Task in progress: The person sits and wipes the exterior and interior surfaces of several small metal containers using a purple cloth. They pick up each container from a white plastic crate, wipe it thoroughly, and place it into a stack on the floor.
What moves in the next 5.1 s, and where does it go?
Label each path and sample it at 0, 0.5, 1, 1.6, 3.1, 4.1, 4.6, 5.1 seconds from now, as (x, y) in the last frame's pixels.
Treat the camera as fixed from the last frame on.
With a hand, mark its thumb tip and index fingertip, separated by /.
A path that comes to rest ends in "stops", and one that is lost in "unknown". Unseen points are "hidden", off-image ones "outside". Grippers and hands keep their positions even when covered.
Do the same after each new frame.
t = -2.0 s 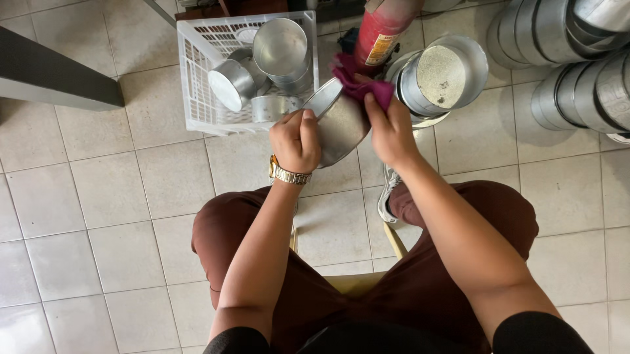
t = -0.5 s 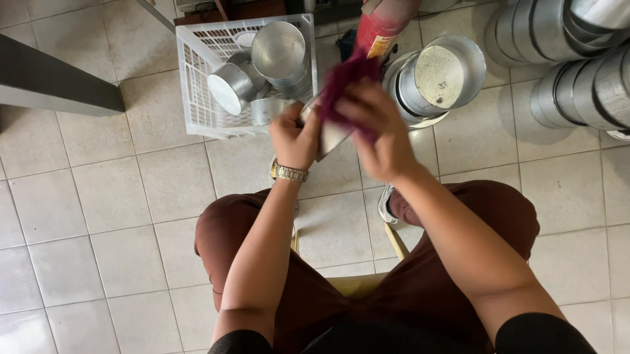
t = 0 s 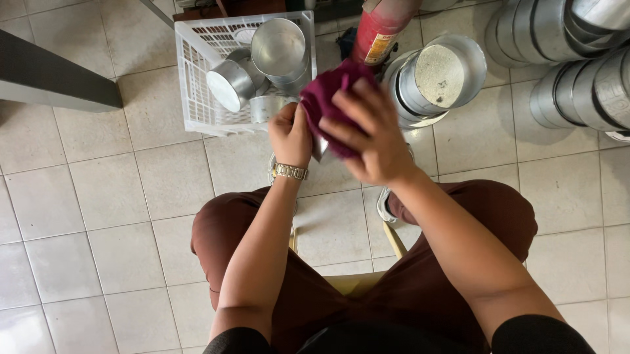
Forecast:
purple cloth: (333, 100) (325, 112) (338, 114) (350, 109) (339, 104) (335, 116) (349, 95) (344, 116)
round metal pan: (323, 140) (326, 92) (328, 98) (325, 99) (327, 103) (328, 108) (336, 119) (347, 125)
left hand: (301, 108)/(308, 127) (275, 97)/(294, 108) (286, 96)/(303, 102) (334, 110)/(313, 110) (289, 103)/(302, 104) (291, 106)/(308, 112) (307, 107)/(322, 112) (327, 115)/(340, 125)
right hand: (337, 153)/(320, 127) (349, 166)/(325, 130) (343, 122)/(352, 106) (366, 99)/(365, 101) (343, 120)/(357, 74) (331, 147)/(334, 98) (353, 114)/(358, 70) (351, 125)/(342, 104)

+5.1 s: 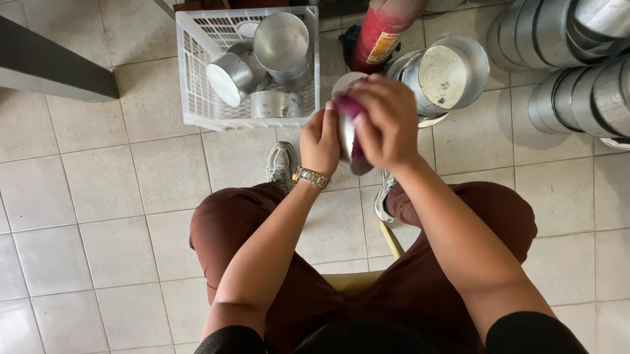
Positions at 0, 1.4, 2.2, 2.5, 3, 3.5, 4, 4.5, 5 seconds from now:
purple cloth: (350, 113) (371, 95) (378, 92) (402, 78) (397, 85) (386, 90) (406, 84) (350, 101) (357, 87)
round metal pan: (350, 123) (346, 115) (346, 113) (357, 110) (356, 112) (347, 114) (361, 104) (332, 127) (331, 116)
left hand: (331, 112)/(343, 122) (307, 108)/(326, 123) (305, 111)/(313, 108) (309, 113)/(321, 127) (310, 114)/(318, 142) (301, 115)/(309, 136) (307, 108)/(318, 104) (297, 102)/(305, 138) (285, 103)/(296, 139)
right hand: (358, 122)/(349, 100) (372, 133)/(365, 101) (393, 106)/(380, 82) (426, 83)/(399, 80) (416, 86)/(390, 85) (397, 86)/(382, 86) (433, 73)/(405, 70) (364, 129)/(355, 102) (383, 106)/(368, 72)

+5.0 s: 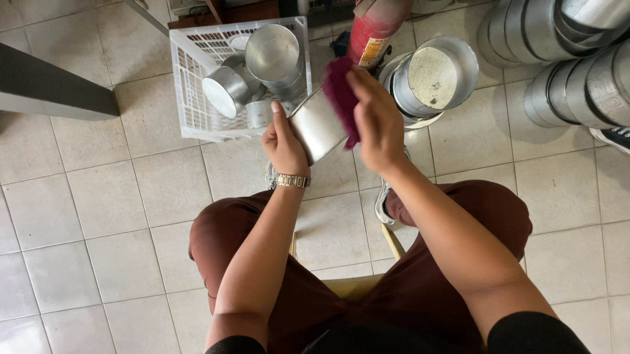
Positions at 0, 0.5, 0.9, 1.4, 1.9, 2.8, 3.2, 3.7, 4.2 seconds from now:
purple cloth: (341, 94) (381, 95) (378, 76) (325, 97) (312, 115) (312, 121) (298, 132) (301, 135) (342, 89)
round metal pan: (321, 123) (306, 101) (290, 95) (308, 127) (331, 103) (317, 99) (318, 100) (290, 93) (320, 121)
left hand: (275, 112)/(288, 147) (245, 104)/(259, 129) (230, 107)/(243, 101) (273, 114)/(295, 136) (282, 115)/(295, 143) (272, 107)/(297, 104) (266, 102)/(279, 105) (248, 104)/(265, 103) (282, 114)/(302, 130)
right hand: (367, 111)/(351, 80) (424, 71)/(373, 68) (417, 73)/(398, 54) (334, 152)/(319, 116) (326, 158)/(307, 133) (309, 164)/(294, 137) (307, 175)/(289, 146) (312, 177)/(295, 148) (340, 136)/(336, 100)

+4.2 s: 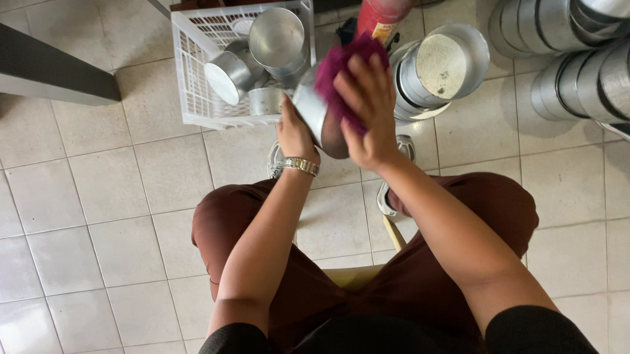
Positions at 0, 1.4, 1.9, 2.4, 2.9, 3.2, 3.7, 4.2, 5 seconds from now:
purple cloth: (346, 77) (505, 51) (508, 52) (503, 47) (470, 44) (432, 57) (384, 73) (389, 72) (419, 69)
round metal pan: (323, 110) (354, 80) (357, 83) (355, 86) stops
round metal pan: (230, 77) (230, 77) (230, 77) (230, 77) (230, 77) (224, 76) (222, 84) (209, 94) (333, 106)
left hand: (284, 102)/(304, 120) (341, 119)/(346, 118) (344, 121)/(347, 124) (341, 124)/(346, 125) (313, 94)/(310, 85) (241, 96)/(236, 79) (256, 93)/(259, 82) (242, 111)/(233, 101) (326, 114)/(320, 103)
right hand: (343, 125)/(341, 88) (558, 22)/(542, 6) (558, 24)/(547, 10) (559, 21)/(539, 3) (519, 23)/(486, 5) (467, 34)/(436, 22) (409, 47)/(380, 44) (418, 47)/(387, 41) (443, 70)/(437, 58)

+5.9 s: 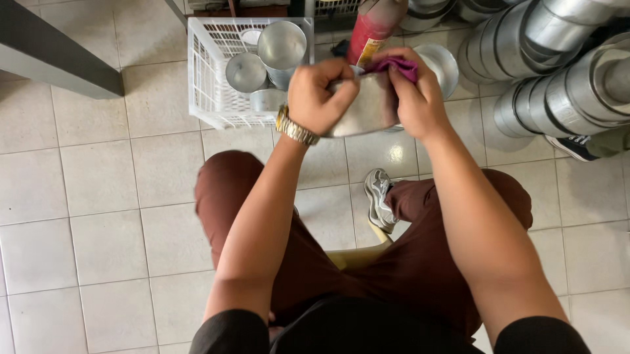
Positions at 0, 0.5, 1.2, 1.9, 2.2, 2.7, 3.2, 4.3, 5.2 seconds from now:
purple cloth: (396, 67) (426, 49) (463, 26) (454, 35) (434, 46) (363, 65) (353, 85) (307, 81) (321, 69)
round metal pan: (361, 103) (390, 76) (415, 57) (394, 73) (390, 93) (334, 98) (338, 118) (319, 61) (304, 70)
white plastic crate: (251, 73) (253, 65) (242, 105) stops
left hand: (351, 86)/(349, 93) (271, 117)/(269, 104) (268, 158)/(266, 159) (349, 38)/(344, 66) (365, 61)/(360, 94) (318, 76)/(317, 113) (329, 70)/(324, 109) (260, 52)/(291, 85) (252, 66)/(281, 86)
right hand: (393, 68)/(378, 61) (428, 52)/(426, 50) (463, 32)/(454, 30) (451, 37)/(441, 38) (444, 43)/(433, 44) (359, 90)/(349, 68) (350, 125)/(339, 95) (317, 144)/(305, 91) (325, 109)/(313, 71)

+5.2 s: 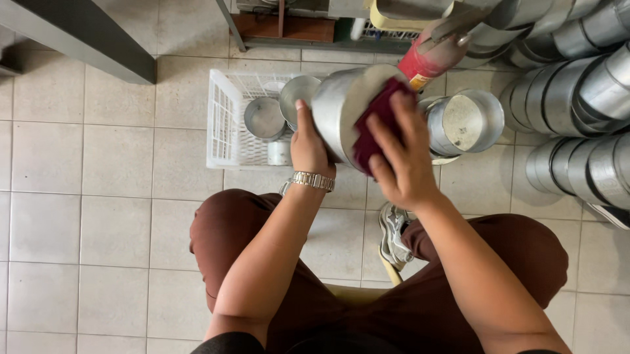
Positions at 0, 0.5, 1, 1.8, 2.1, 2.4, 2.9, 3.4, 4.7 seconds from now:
purple cloth: (379, 120) (419, 124) (409, 134) (397, 141) (430, 126) (452, 136) (400, 140) (402, 140) (425, 128)
round metal pan: (358, 113) (382, 139) (372, 141) (374, 168) (390, 143) (399, 135) (377, 150) (371, 142) (384, 144)
left hand: (305, 101)/(326, 120) (342, 122)/(350, 143) (342, 124)/(351, 158) (363, 132)/(357, 168) (338, 127)/(340, 164) (337, 115)/(343, 145) (358, 123)/(354, 152) (355, 121)/(354, 151) (344, 115)/(338, 152)
right hand: (374, 161)/(371, 121) (407, 149)/(422, 115) (395, 172)/(397, 127) (406, 169)/(399, 139) (441, 123)/(424, 122) (456, 123)/(442, 123) (398, 151)/(412, 104) (387, 160)/(402, 121) (418, 138)/(422, 107)

